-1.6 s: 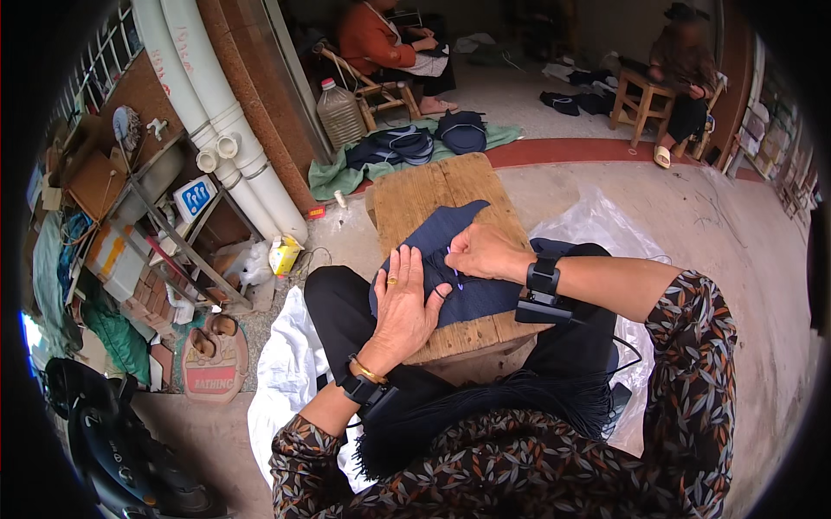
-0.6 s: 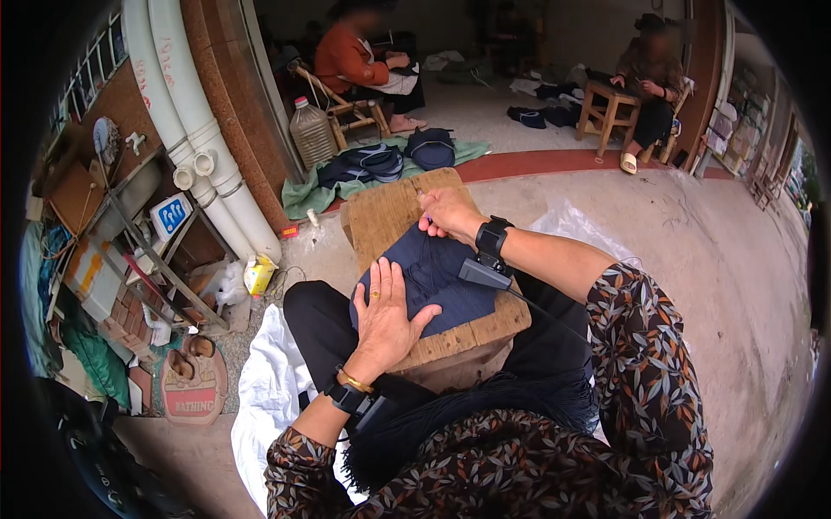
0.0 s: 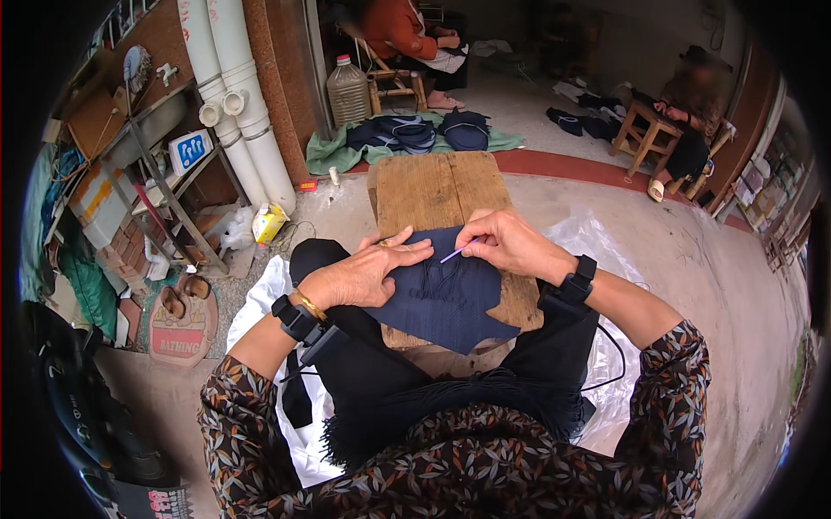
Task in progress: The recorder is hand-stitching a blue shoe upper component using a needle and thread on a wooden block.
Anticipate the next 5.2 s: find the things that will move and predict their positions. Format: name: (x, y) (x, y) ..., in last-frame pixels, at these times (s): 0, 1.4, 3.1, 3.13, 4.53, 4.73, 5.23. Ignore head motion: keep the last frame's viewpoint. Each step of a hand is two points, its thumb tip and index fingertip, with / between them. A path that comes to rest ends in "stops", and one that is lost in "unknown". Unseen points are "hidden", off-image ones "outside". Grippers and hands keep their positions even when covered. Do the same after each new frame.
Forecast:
navy shoe upper with laces: (439, 288) (437, 264) (426, 262) (427, 263) (459, 283) (467, 288) (466, 292)
purple needle tool: (454, 253) (470, 258) (428, 285) (429, 285) (440, 250) (449, 242) (444, 235)
right hand: (466, 254)/(462, 247) (488, 259)/(482, 253) (441, 292)/(443, 278) (443, 292)/(445, 277) (428, 221)/(430, 236) (433, 215)/(439, 233) (455, 242)/(451, 245)

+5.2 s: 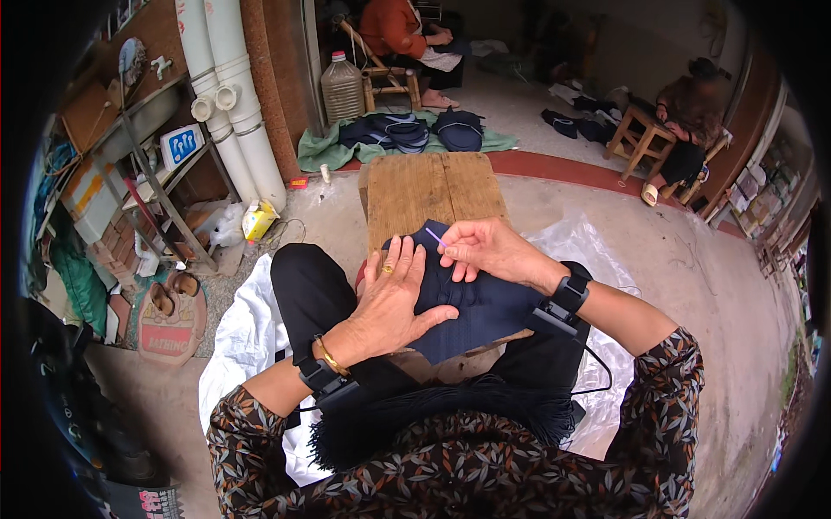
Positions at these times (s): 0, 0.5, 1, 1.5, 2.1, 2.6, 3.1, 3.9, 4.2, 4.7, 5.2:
navy shoe upper with laces: (457, 296) (465, 293) (464, 293) (465, 294) (466, 298) (465, 307) (471, 308) (464, 317) stops
purple needle tool: (435, 237) (453, 258) (452, 258) (453, 258) (455, 260) (449, 270) (455, 268) (447, 273) (446, 272) (445, 279) (435, 289)
right hand: (447, 245)/(442, 248) (474, 259)/(469, 256) (470, 249)/(468, 247) (472, 249)/(470, 247) (469, 255)/(463, 251) (456, 257)/(443, 253) (466, 273)/(454, 233) (457, 278)/(446, 243) (456, 276)/(445, 245) (457, 276)/(448, 249) (458, 278)/(450, 252)

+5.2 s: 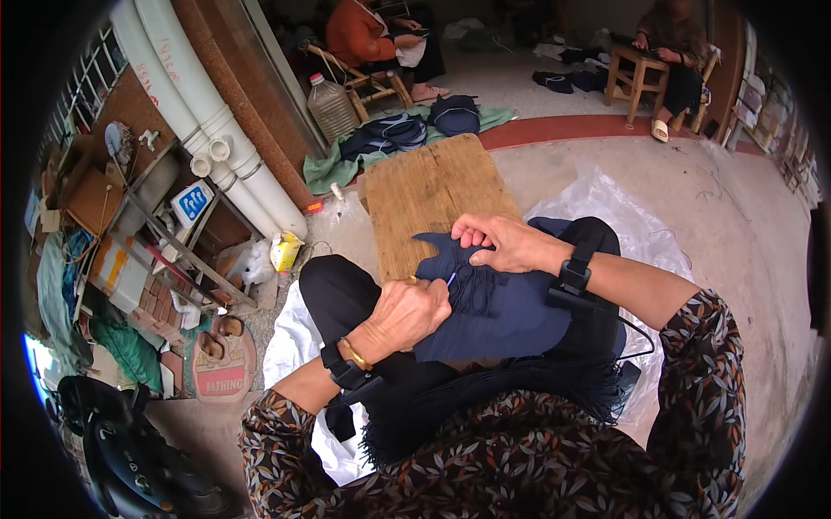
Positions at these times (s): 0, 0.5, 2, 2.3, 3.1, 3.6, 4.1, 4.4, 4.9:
navy shoe upper with laces: (483, 301) (485, 297) (486, 309) (487, 307) (483, 304) (481, 300) (479, 302) (477, 300) (459, 296)
purple needle tool: (451, 279) hidden (468, 269) (463, 263) (486, 251) (501, 243) (490, 247) (494, 247) (499, 245)
left hand: (442, 298)/(429, 299) (456, 275)/(439, 282) (465, 278)/(458, 268) (465, 278)/(457, 270) (440, 283)/(458, 264) (437, 284)/(460, 263) (436, 281)/(461, 262) (436, 279)/(462, 261) (429, 260)/(441, 246)
right hand: (472, 263)/(458, 239) (469, 260)/(456, 235) (458, 236)/(449, 250) (459, 251)/(449, 257) (476, 272)/(473, 268) (479, 262)/(488, 259) (482, 268)/(492, 262) (487, 266)/(497, 261) (484, 270)/(485, 253)

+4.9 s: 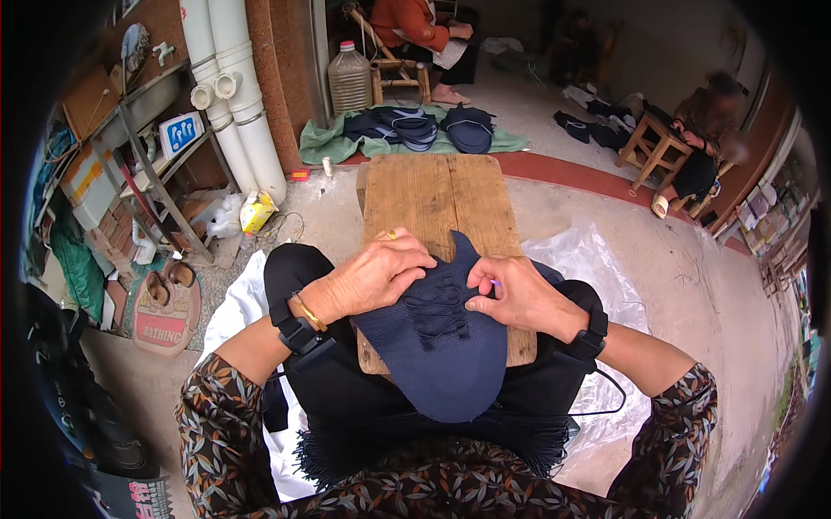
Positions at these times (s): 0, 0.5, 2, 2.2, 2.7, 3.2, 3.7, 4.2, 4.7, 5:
navy shoe upper with laces: (439, 324) (441, 327) (437, 329) (437, 324) (438, 326) (443, 328) (448, 326) (421, 305) stops
purple needle tool: (495, 283) (486, 287) hidden hidden (482, 276) (483, 274) (485, 272) (486, 271) (485, 264) (485, 263)
left hand: (417, 277)/(435, 266) (422, 295)/(415, 289) (390, 310)/(396, 305) (386, 310)/(393, 304) (398, 314)/(393, 307) (405, 319)/(406, 315) (398, 334)/(401, 325) (382, 272)/(389, 261) (389, 290)/(394, 280) (389, 292)/(392, 284)
right hand: (472, 304)/(477, 287) (465, 303)/(474, 286) (464, 294)/(474, 288) (466, 292)/(475, 287) (468, 291)/(478, 286) (470, 289)/(481, 288) (469, 284)/(483, 283) (466, 295)/(458, 264) (464, 283)/(465, 267) (460, 281)/(464, 267)

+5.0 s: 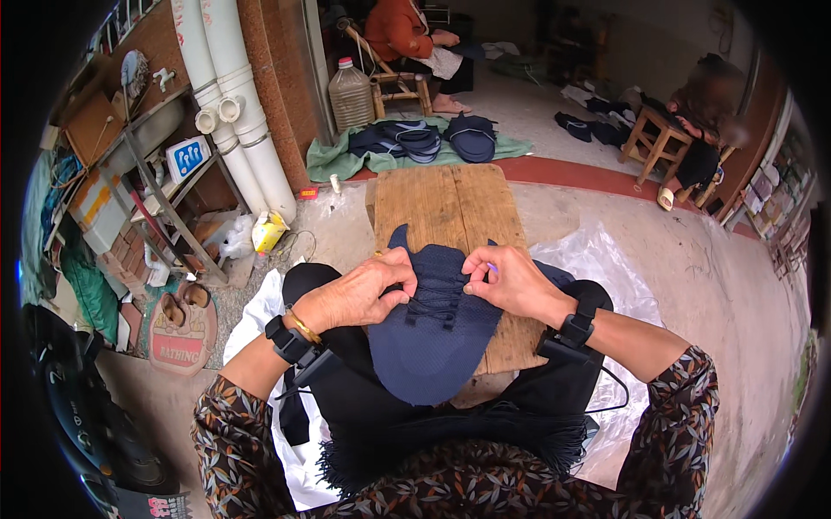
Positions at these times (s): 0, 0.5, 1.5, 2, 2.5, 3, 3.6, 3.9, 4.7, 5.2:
purple needle tool: (492, 270) (490, 274) (482, 273) (485, 271) (484, 278) (483, 285) (482, 296) (477, 305) hidden hidden
left hand: (402, 303)/(405, 295) (402, 281)/(419, 267) (405, 284)/(408, 280) (405, 291)/(410, 280) (410, 315)/(408, 281) (402, 309)/(404, 288) (428, 334)/(416, 284) (443, 343)/(423, 279) (414, 329)/(411, 318) (412, 326)/(409, 319)
right hand: (470, 288)/(473, 275) (471, 288)/(476, 285) (470, 288)/(477, 288) (473, 288)/(476, 283) (459, 304)/(461, 297) (463, 304)/(466, 298) (461, 316)/(463, 309) (462, 322)/(466, 317) (473, 327)/(477, 315) (472, 325)/(476, 314)

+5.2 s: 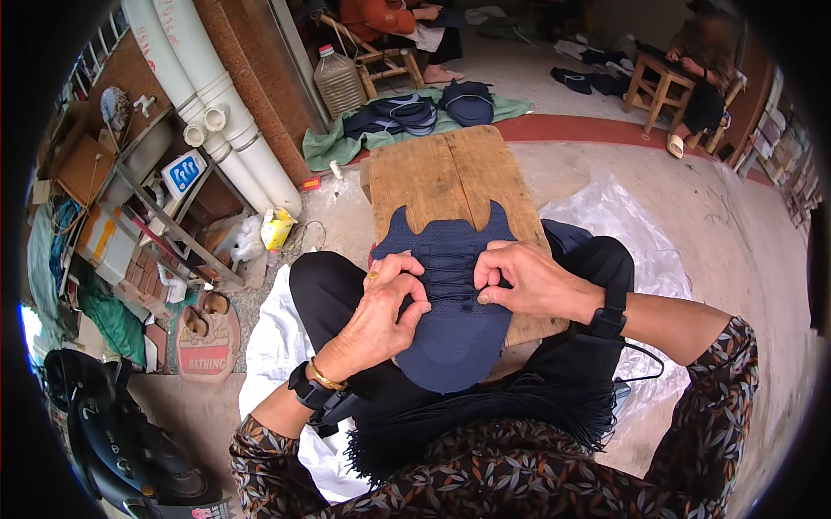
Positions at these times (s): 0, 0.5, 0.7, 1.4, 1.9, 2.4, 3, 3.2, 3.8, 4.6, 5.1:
navy shoe upper with laces: (449, 298) (449, 298) (451, 298) (446, 301) (466, 256) (606, 180) (602, 268) (602, 268) (602, 268) hidden hidden
plain navy shoe upper: hidden hidden hidden hidden hidden (633, 353) (569, 354) (571, 348) (630, 322) (646, 221) (642, 203)
left hand: (422, 307)/(417, 301) (419, 295)/(419, 283) (423, 302)/(421, 298) (421, 299)/(416, 285) (429, 254)/(412, 196) (475, 235)/(458, 203) (534, 356)/(529, 314) (530, 350)/(532, 321) (461, 408)/(472, 391) (343, 284)/(339, 281) (372, 312)/(378, 306)
right hand: (485, 300)/(488, 287) (485, 300)/(491, 290) (485, 301)/(493, 291) (485, 298)/(489, 287) (484, 254)/(501, 211) (606, 182)/(611, 183) (580, 365)/(596, 363) (576, 364)/(599, 367) (616, 281)/(614, 270) (667, 195)/(669, 179) (667, 175)/(660, 161)

